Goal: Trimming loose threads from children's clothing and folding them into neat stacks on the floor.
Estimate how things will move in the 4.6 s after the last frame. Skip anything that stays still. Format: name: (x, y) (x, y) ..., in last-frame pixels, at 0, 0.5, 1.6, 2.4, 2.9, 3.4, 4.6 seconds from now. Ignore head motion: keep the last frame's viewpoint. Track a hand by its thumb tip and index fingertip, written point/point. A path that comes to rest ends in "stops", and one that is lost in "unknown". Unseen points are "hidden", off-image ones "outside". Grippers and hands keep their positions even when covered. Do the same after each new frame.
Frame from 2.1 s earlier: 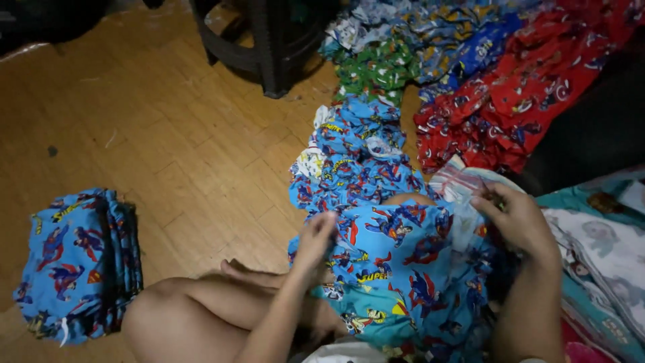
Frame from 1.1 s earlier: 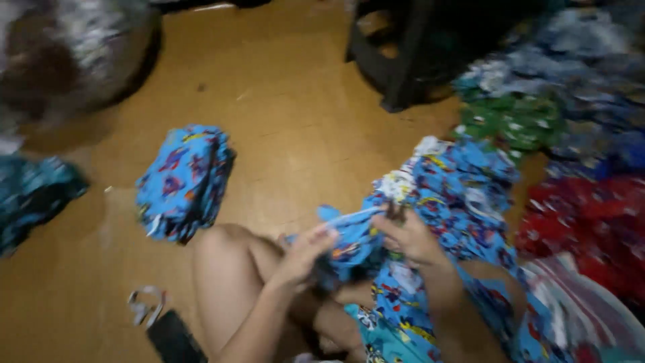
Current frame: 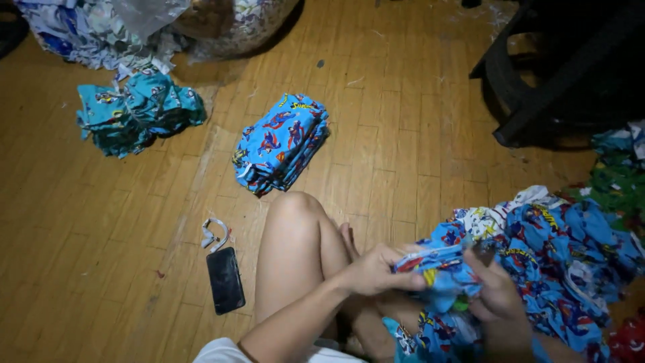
blue Superman T-shirt: (440, 274) (450, 282) (419, 233) (415, 238) (417, 237) (418, 239) (437, 303)
green thread snips: (482, 252) (508, 280) (463, 264) (473, 265) (481, 265) (468, 267) (485, 247)
left hand: (416, 282)/(415, 281) (422, 278)/(422, 271) (435, 247)/(426, 234) (442, 240)/(412, 225) (441, 245)/(422, 233) (435, 246)/(424, 239) (416, 294)/(427, 290)
right hand: (471, 256)/(457, 253) (474, 284)/(469, 263) (445, 269)/(458, 250) (453, 262)/(464, 249) (463, 260)/(470, 251) (451, 265)/(462, 251) (470, 245)/(470, 241)

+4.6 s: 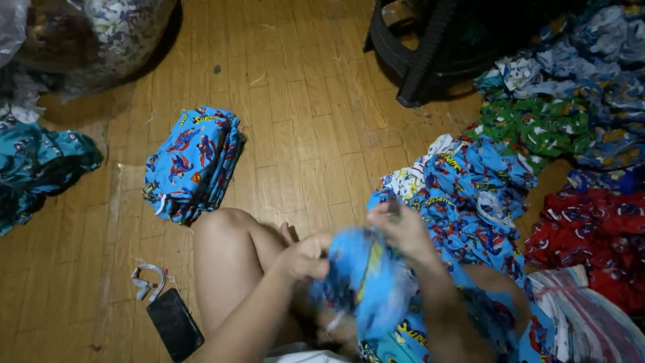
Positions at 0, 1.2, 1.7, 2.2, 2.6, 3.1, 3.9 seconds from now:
blue Superman T-shirt: (361, 277) (338, 213) (337, 213) (337, 212) (335, 213) (340, 214) (238, 279)
green thread snips: (393, 210) (391, 236) (401, 233) (393, 238) (391, 237) (394, 234) (330, 218)
left hand: (329, 279)/(342, 271) (360, 228)/(349, 216) (358, 225)/(340, 206) (359, 223)/(348, 218) (358, 222)/(347, 218) (362, 229)/(351, 216) (207, 263)/(195, 241)
right hand: (379, 213)/(381, 209) (375, 244)/(381, 222) (388, 241)/(390, 222) (375, 242)/(382, 221) (375, 244)/(379, 221) (382, 239)/(384, 222) (316, 219)/(321, 216)

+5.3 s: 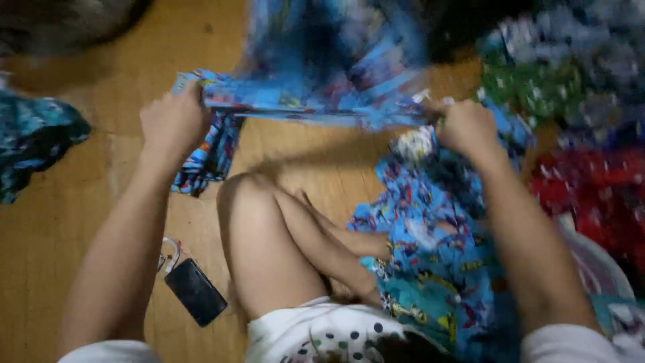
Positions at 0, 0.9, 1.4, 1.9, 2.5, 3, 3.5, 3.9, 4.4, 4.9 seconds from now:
blue Superman T-shirt: (328, 71) (355, 141) (355, 141) (342, 141) (336, 139) (341, 144) stops
blue Superman shorts: hidden (480, 151) (501, 131) (439, 219) (408, 198) (415, 201) (445, 181) (477, 196) (318, 287) (297, 295)
green thread snips: (435, 113) (530, 95) (630, 76) (501, 169) (474, 174) (483, 178) (458, 205) (436, 230) (404, 265) (384, 237)
left hand: (202, 107)/(202, 93) (296, 165)/(295, 159) (387, 163)/(382, 140) (287, 127)/(292, 127) (294, 99)/(294, 106) (305, 100)/(297, 94) (396, 172)/(411, 156) (412, 208)/(403, 202) (266, 338)/(266, 324) (260, 307)/(253, 299)
right hand: (440, 128)/(434, 113) (462, 152)/(477, 151) (603, 72)/(586, 112) (499, 181)/(488, 178) (460, 173)/(451, 172) (479, 175)/(456, 173) (507, 150)/(484, 140) (555, 160)/(542, 202) (400, 275)/(396, 272) (371, 244)/(365, 242)

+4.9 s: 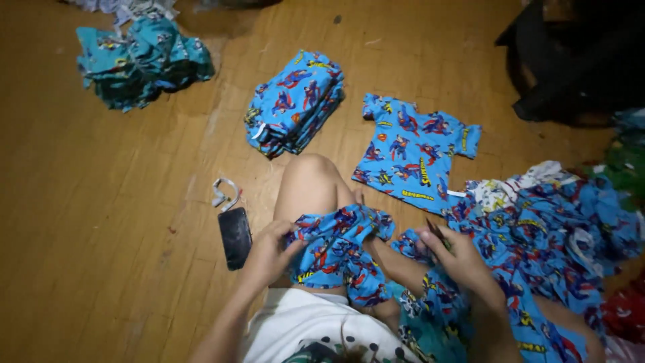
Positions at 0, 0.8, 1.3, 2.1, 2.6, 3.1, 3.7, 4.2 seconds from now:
blue Superman shorts: (338, 250) (464, 261) (504, 207) (485, 232) (464, 251) (459, 249) (456, 251) (453, 251)
green thread snips: (438, 236) (537, 223) outside (549, 254) (537, 258) (536, 260) (529, 259) (523, 257)
left hand: (303, 245)/(299, 236) (408, 320)/(401, 312) (427, 183)/(430, 174) (490, 230)/(494, 227) (470, 222)/(488, 230) (471, 217)/(485, 231) (471, 216)/(486, 230) (471, 221)/(486, 234)
right hand: (423, 237)/(416, 234) (519, 247)/(506, 207) (642, 256)/(616, 193) (524, 264)/(545, 226) (504, 263)/(532, 232) (507, 267)/(535, 236) (499, 265)/(524, 236) (495, 263)/(518, 233)

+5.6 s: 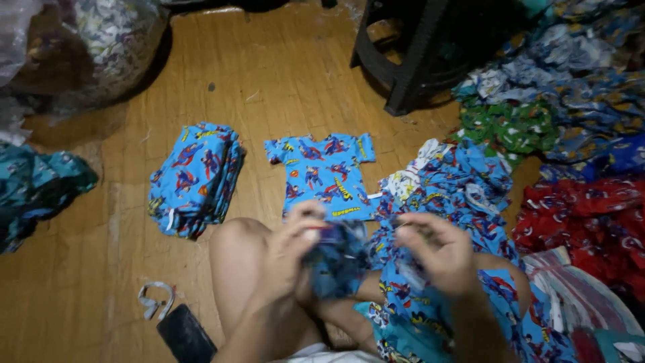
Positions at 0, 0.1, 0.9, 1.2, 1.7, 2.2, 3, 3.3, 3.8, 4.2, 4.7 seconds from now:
blue Superman shorts: (336, 260) (307, 258) (268, 285) (267, 273) (255, 283) (263, 284) (317, 279) (355, 241) (365, 237) (363, 261) (331, 210)
green thread snips: (421, 232) (421, 224) (358, 239) (335, 235) (327, 236) (340, 237) (386, 249) (456, 237) (461, 234) (465, 232) (386, 279)
left hand: (312, 241)/(312, 246) (251, 267)/(243, 260) (303, 234)/(299, 233) (256, 222)/(262, 226) (273, 250)/(274, 239) (198, 285)/(199, 288) (288, 264)/(281, 253) (322, 225)/(309, 215) (325, 255)/(321, 248) (306, 230)/(296, 218) (247, 206)/(231, 153)
right hand: (401, 239)/(399, 220) (413, 235)/(412, 213) (354, 247)/(356, 235) (337, 245)/(335, 230) (324, 244)/(324, 228) (319, 242)/(317, 237) (357, 272)/(361, 271) (429, 242)/(429, 237) (430, 239)/(412, 223) (434, 243)/(455, 238) (396, 290)/(352, 254)

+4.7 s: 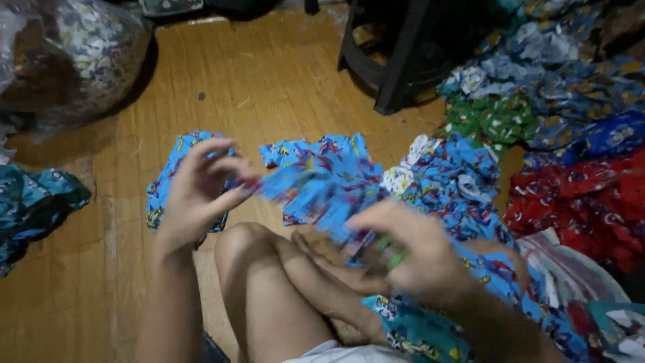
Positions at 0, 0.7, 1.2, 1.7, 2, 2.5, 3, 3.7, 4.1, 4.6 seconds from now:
blue Superman T-shirt: (314, 156) (314, 156) (314, 156) (314, 156) (314, 156) (305, 155) (300, 137) (204, 103) (167, 159) (172, 169)
blue Superman shorts: (328, 197) (266, 275) (277, 260) (313, 164) (308, 155) (308, 155) hidden hidden hidden hidden
green thread snips: (383, 254) (321, 262) (316, 235) (346, 180) (352, 177) (362, 172) (345, 151) (269, 118) (250, 131) (395, 179)
left hand: (246, 197)/(229, 147) (241, 221)/(230, 212) (259, 257)/(242, 247) (294, 153)/(284, 136) (282, 184)/(273, 179) (281, 180)/(274, 180) (271, 141)/(258, 141) (182, 119)/(162, 123) (168, 204)/(132, 209) (174, 210)/(176, 207)
right hand: (393, 265)/(350, 232) (306, 274)/(308, 262) (297, 240)/(300, 231) (330, 164)/(341, 168) (349, 196)/(358, 187) (351, 177)/(354, 170) (339, 140)/(345, 133) (250, 102)/(260, 105) (234, 133)/(239, 133) (379, 188)/(381, 191)

